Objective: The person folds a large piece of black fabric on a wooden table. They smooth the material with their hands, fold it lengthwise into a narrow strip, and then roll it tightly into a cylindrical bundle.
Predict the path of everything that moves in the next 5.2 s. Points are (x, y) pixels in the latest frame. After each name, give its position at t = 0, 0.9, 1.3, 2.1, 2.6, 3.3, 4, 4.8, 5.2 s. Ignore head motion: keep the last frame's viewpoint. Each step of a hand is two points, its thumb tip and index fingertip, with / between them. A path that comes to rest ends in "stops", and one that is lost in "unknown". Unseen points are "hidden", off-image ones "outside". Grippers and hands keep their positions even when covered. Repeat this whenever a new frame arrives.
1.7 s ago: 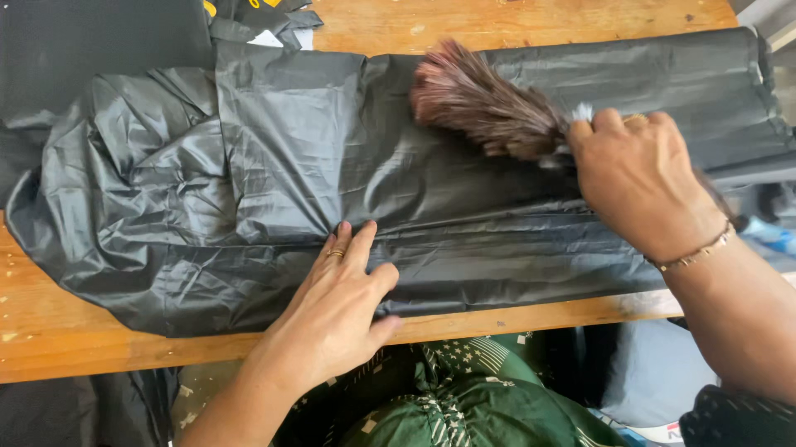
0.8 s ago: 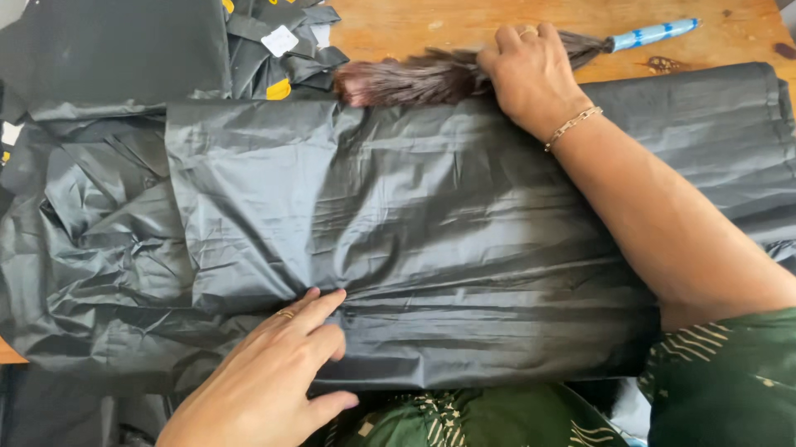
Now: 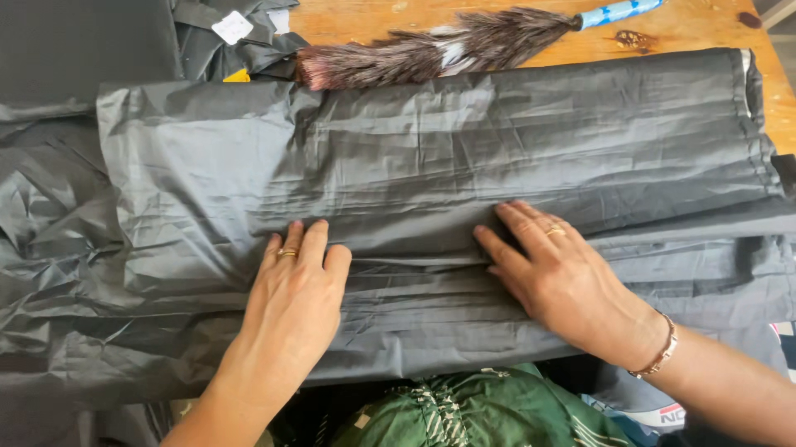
large black fabric: (392, 230) (393, 233) (390, 236) (408, 237) (391, 241) (381, 219) (384, 214) stops
left hand: (315, 275)/(331, 264) (336, 278)/(346, 271) (385, 276)/(386, 240) (398, 253)/(422, 256) (408, 291)/(389, 303) (352, 389)/(347, 305) (232, 284)/(189, 289) (410, 245)/(374, 257) (402, 240)/(370, 251)
right hand: (495, 266)/(481, 231) (496, 360)/(495, 300) (527, 359)/(492, 300) (549, 373)/(498, 309) (520, 324)/(508, 310) (509, 264)/(515, 279) (514, 248)/(552, 260) (491, 247)/(555, 238) (581, 283)/(568, 240)

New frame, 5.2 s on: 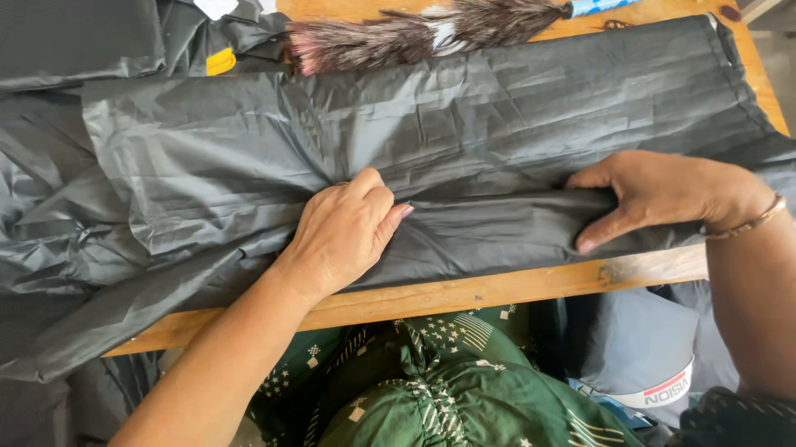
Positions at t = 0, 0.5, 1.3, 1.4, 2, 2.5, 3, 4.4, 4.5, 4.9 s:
large black fabric: (392, 184) (393, 183) (393, 179) (391, 180) (394, 182) (393, 179) (407, 190) (414, 179) stops
left hand: (406, 208)/(372, 221) (403, 198)/(384, 204) (396, 196)/(384, 212) (398, 202)/(385, 211) (365, 206)/(384, 212) (368, 201)/(376, 215) (486, 323)/(461, 230) (293, 227)/(268, 169) (273, 230)/(261, 194) (334, 224)/(304, 243)
right hand: (578, 250)/(562, 213) (560, 180)/(556, 135) (527, 207)/(561, 134) (439, 275)/(451, 181) (568, 177)/(616, 116) (465, 247)/(478, 173) (502, 261)/(512, 188) stops

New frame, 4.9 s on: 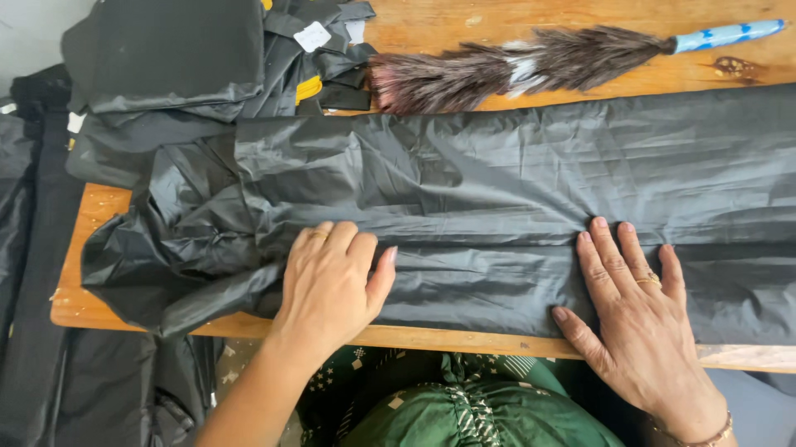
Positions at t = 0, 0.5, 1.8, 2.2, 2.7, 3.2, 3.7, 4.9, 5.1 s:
large black fabric: (473, 221) (470, 220) (492, 217) (481, 215) (485, 216) (479, 215) (488, 206) stops
left hand: (391, 251)/(362, 265) (537, 318)/(512, 237) (553, 308)/(552, 243) (557, 304)/(542, 233) (553, 325)/(543, 226) (551, 304)/(538, 231) (547, 290)/(550, 240) (506, 216)/(500, 171) (503, 212)/(493, 168)
right hand: (561, 314)/(583, 237) (558, 310)/(583, 234) (517, 400)/(520, 288) (649, 268)/(668, 203) (502, 328)/(499, 238) (546, 223)/(569, 143) (467, 225)/(449, 173) (514, 175)/(533, 108) (553, 139)/(583, 97)

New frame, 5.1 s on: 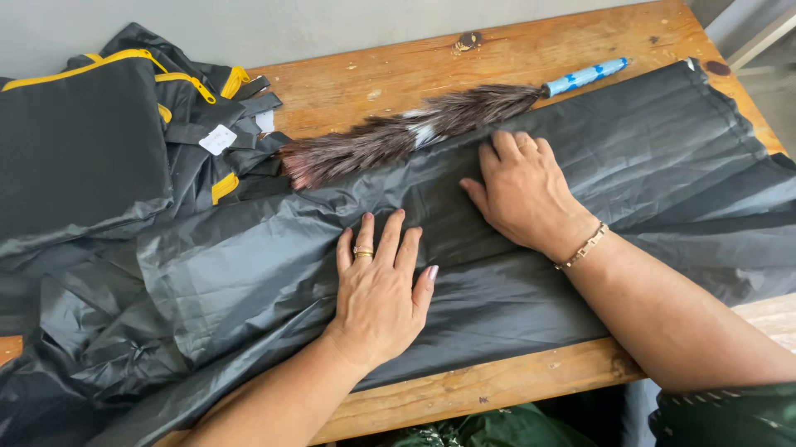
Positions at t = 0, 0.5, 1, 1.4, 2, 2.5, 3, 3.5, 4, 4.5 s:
left hand: (434, 270)/(417, 229) (440, 249)/(407, 204) (432, 247)/(416, 187) (434, 233)/(410, 186) (432, 234)/(433, 206) (469, 271)/(432, 259) (441, 278)/(414, 276) (440, 269)/(427, 261) (459, 264)/(439, 256) (446, 255)/(441, 252)
right hand: (467, 189)/(483, 148) (476, 199)/(495, 155) (396, 290)/(412, 208) (467, 190)/(519, 144) (549, 273)/(545, 267) (521, 234)/(522, 229) (510, 234)/(517, 231) (501, 241)/(518, 231) (501, 237)/(520, 228) (482, 318)/(491, 238)

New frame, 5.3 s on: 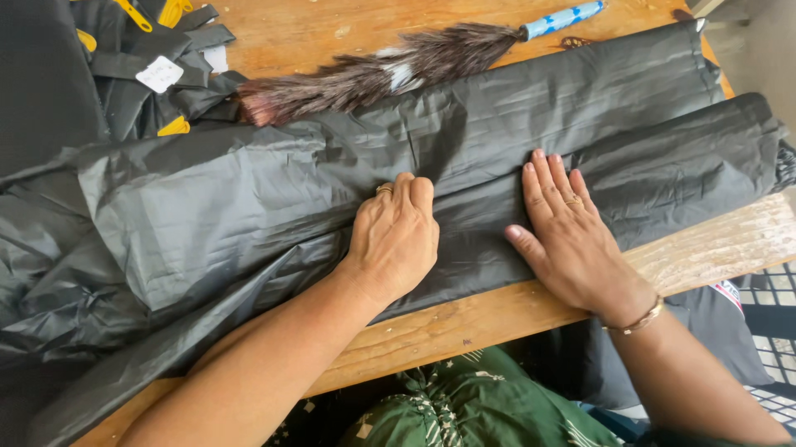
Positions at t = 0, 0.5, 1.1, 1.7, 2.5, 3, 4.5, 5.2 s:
large black fabric: (392, 209) (392, 207) (391, 206) (393, 207) (390, 206) (390, 208) (390, 207) (394, 229)
left hand: (416, 210)/(419, 207) (413, 208)/(414, 207) (417, 209)/(416, 206) (416, 208)/(419, 206) (483, 298)/(436, 221) (358, 268)/(286, 221) (354, 181)/(304, 133) (466, 226)/(422, 169)
right hand: (511, 231)/(526, 167) (509, 245)/(529, 178) (480, 253)/(493, 183) (461, 252)/(469, 188) (484, 230)/(502, 169) (484, 232)/(504, 172) (485, 234)/(505, 173) (493, 266)/(517, 204)

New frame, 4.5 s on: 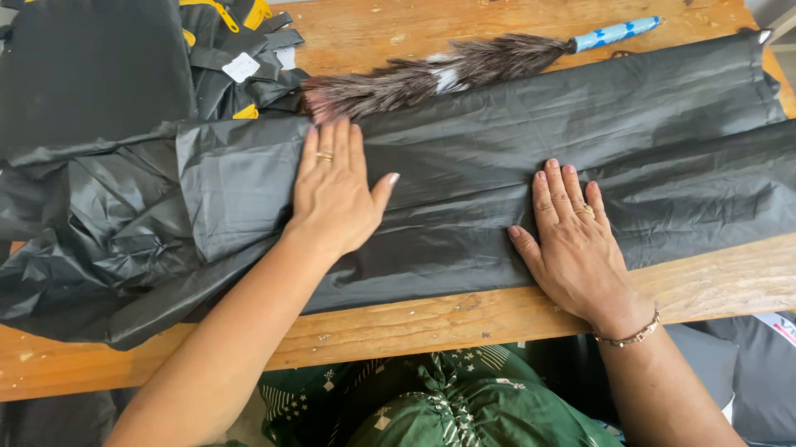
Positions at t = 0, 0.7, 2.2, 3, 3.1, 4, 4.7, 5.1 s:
large black fabric: (425, 199) (426, 219) (425, 220) (428, 218) (428, 218) (425, 216) (417, 217) (417, 218)
left hand: (395, 172)/(354, 126) (496, 222)/(459, 166) (476, 193)/(451, 161) (494, 183)/(463, 137) (478, 175)/(433, 127) (474, 190)/(434, 135) (463, 196)/(432, 136) (467, 192)/(429, 141)
right hand: (515, 233)/(540, 175) (519, 263)/(549, 205) (519, 138)/(562, 95) (478, 173)/(495, 115) (478, 171)/(496, 116) (477, 173)/(497, 117) (455, 206)/(472, 147) (584, 120)/(646, 96)

